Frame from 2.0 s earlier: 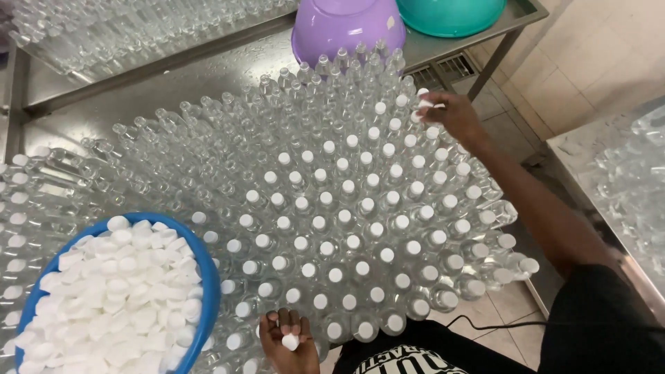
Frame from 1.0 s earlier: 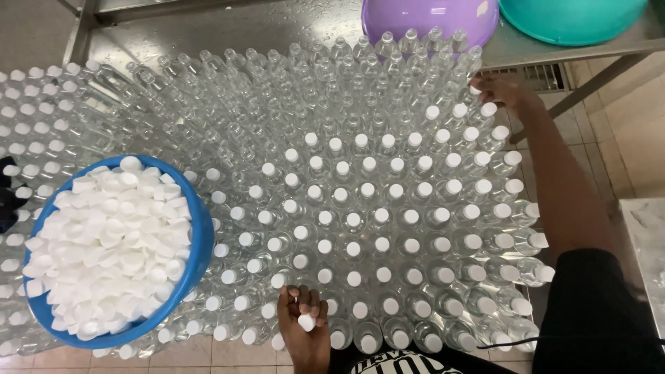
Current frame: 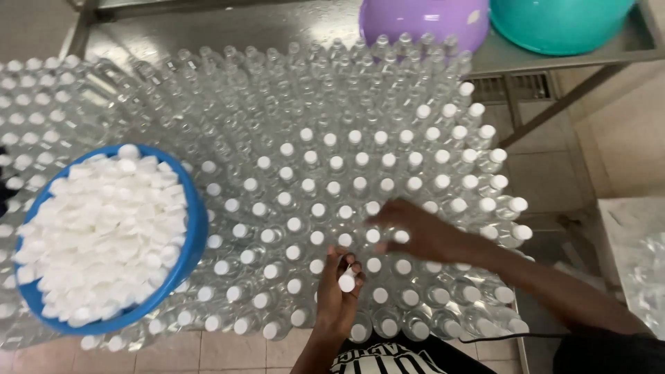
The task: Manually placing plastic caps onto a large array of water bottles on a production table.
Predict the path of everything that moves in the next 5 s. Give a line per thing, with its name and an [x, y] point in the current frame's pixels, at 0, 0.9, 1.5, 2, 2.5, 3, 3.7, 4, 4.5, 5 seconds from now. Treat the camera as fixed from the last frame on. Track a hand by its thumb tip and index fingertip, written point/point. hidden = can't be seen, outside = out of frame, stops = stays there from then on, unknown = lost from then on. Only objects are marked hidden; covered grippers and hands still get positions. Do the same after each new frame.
white bottle cap: [347, 282] [445, 87] [438, 88] stops
white bottle cap: hidden hidden hidden [344, 253] [369, 243] [455, 68] [450, 65] [455, 72] [445, 69] [445, 69]
left hand: [330, 248]/[343, 253] [345, 267]/[336, 249] [332, 262]/[321, 248] [336, 247]/[331, 238] [354, 237]/[371, 230] [330, 253]/[338, 239] [298, 260]/[304, 248] [291, 265]/[297, 252] [159, 245]/[149, 229] [162, 197]/[147, 153]
right hand: [383, 244]/[366, 217] [436, 95]/[442, 80] [434, 83]/[435, 84] [433, 83]/[437, 79] [375, 251]/[360, 231] [439, 77]/[451, 59] [449, 63]/[449, 67] [450, 66]/[451, 66] [443, 60]/[457, 50] [437, 208]/[436, 177]

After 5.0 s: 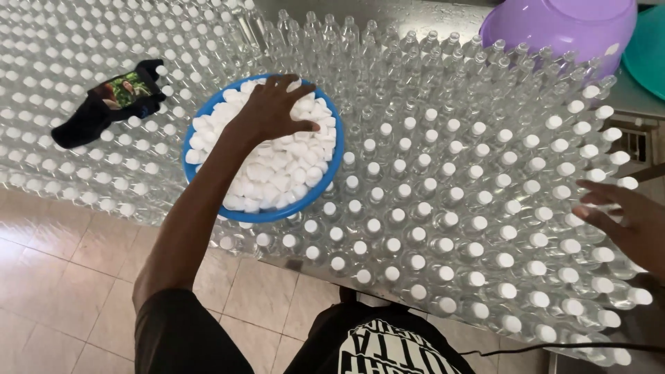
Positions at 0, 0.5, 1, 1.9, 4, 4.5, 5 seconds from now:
handful of white bottle caps: hidden hidden [294, 101] [367, 205] hidden hidden hidden
left hand: [317, 129]/[314, 89] [309, 128]/[312, 104] [301, 112]/[308, 93] [373, 188]/[384, 192] unknown
right hand: [582, 208]/[580, 181] [576, 285]/[584, 255] [548, 301]/[551, 274] [399, 212]/[402, 183] [607, 69]/[608, 78] [602, 80]/[598, 79] [607, 74]/[607, 73]

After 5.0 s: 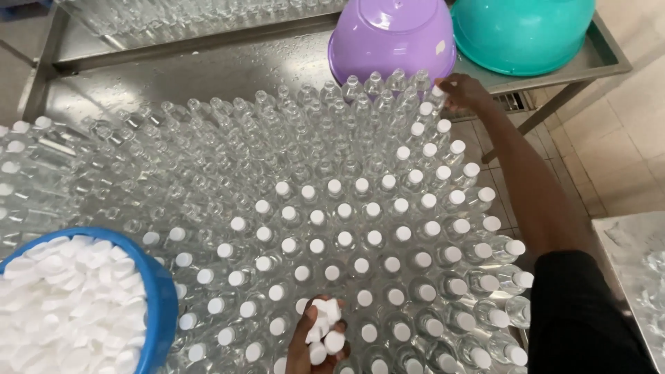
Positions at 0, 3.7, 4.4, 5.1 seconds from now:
handful of white bottle caps: hidden [330, 317] [358, 322] [325, 337]
white bottle cap: hidden hidden [361, 285] [415, 83]
right hand: [439, 80]/[441, 76] [419, 57]/[433, 54] [370, 293]/[353, 276] [405, 88]/[413, 78]

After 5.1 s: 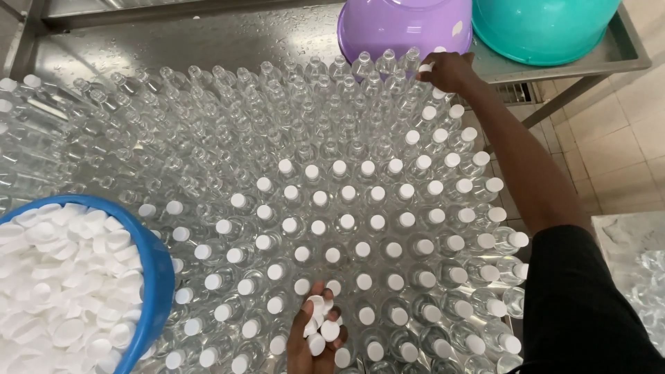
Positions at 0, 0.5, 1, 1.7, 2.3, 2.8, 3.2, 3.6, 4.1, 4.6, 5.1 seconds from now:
handful of white bottle caps: [321, 322] [315, 309] [309, 319] [325, 329] [337, 321] [314, 319] [316, 319] [319, 312] [316, 309] [317, 339] outside
white bottle cap: hidden hidden hidden hidden [371, 219] [433, 48] [419, 48] [418, 52] [420, 53] [412, 57] [412, 57]
left hand: [306, 303]/[321, 287] [305, 291]/[318, 272] [300, 301]/[314, 279] [316, 308]/[325, 303] [321, 296]/[339, 287] [299, 299]/[311, 296] [300, 299]/[311, 297] [302, 294]/[314, 291] [302, 290]/[313, 288] [285, 306]/[318, 325] [274, 352]/outside

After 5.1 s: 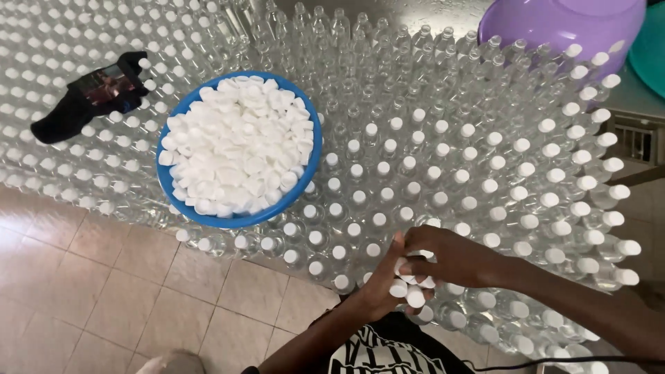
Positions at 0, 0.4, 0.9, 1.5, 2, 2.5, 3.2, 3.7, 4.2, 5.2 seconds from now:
handful of white bottle caps: [412, 285] [387, 293] [388, 273] [390, 256] [384, 251] [384, 250] [393, 259] [434, 267] [405, 242] [385, 244]
white bottle cap: hidden [400, 251] [514, 184] [565, 88] [561, 94] [569, 98] [569, 86] stops
white bottle cap: hidden hidden hidden hidden hidden hidden hidden [434, 233] [543, 108] [560, 103]
left hand: [396, 233]/[429, 272] [380, 238]/[397, 288] [393, 246]/[388, 264] [386, 232]/[388, 252] [382, 226]/[384, 244] [381, 226]/[383, 244] [389, 230]/[402, 249] [425, 218]/[455, 250] [401, 218]/[408, 231] [387, 223]/[387, 231]
right hand: [401, 267]/[398, 261] [409, 250]/[396, 237] [506, 193]/[507, 174] [553, 94]/[563, 84] [558, 85]/[561, 86] [567, 96]/[560, 95] [486, 171]/[475, 158] [430, 248]/[423, 230] [529, 120]/[534, 107] [547, 106]/[559, 109]

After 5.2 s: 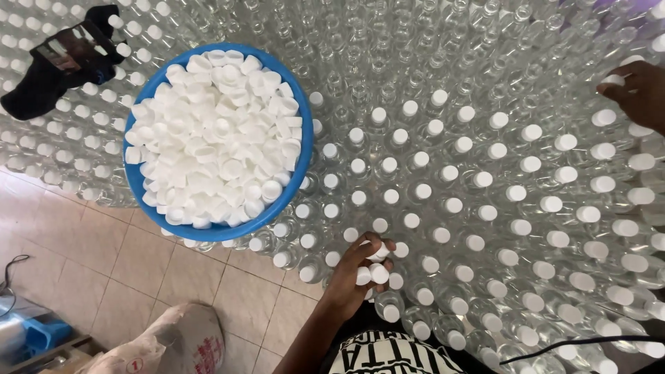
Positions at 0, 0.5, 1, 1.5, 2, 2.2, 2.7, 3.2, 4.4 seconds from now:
handful of white bottle caps: [374, 265] [371, 263] [374, 259] [386, 269] [417, 289] [413, 288] [331, 271] [357, 275] [373, 278]
white bottle cap: [613, 81] [605, 87] [605, 92] stops
white bottle cap: hidden hidden hidden [393, 255] [431, 270] [478, 203] [566, 112] [564, 116] [554, 135]
left hand: [378, 241]/[377, 250] [375, 240]/[375, 249] [380, 236]/[379, 245] [381, 233]/[400, 256] [420, 252]/[441, 279] [415, 250]/[431, 278] [334, 258]/[330, 248] [359, 261]/[356, 253] [383, 266]/[368, 260]
right hand: [596, 83]/[611, 87] [600, 76]/[601, 75] [601, 84]/[596, 84] [578, 98]/[589, 92] [424, 264]/[421, 235] [469, 197]/[471, 169] [553, 111]/[563, 98] [559, 104]/[561, 102] [399, 277]/[388, 246]

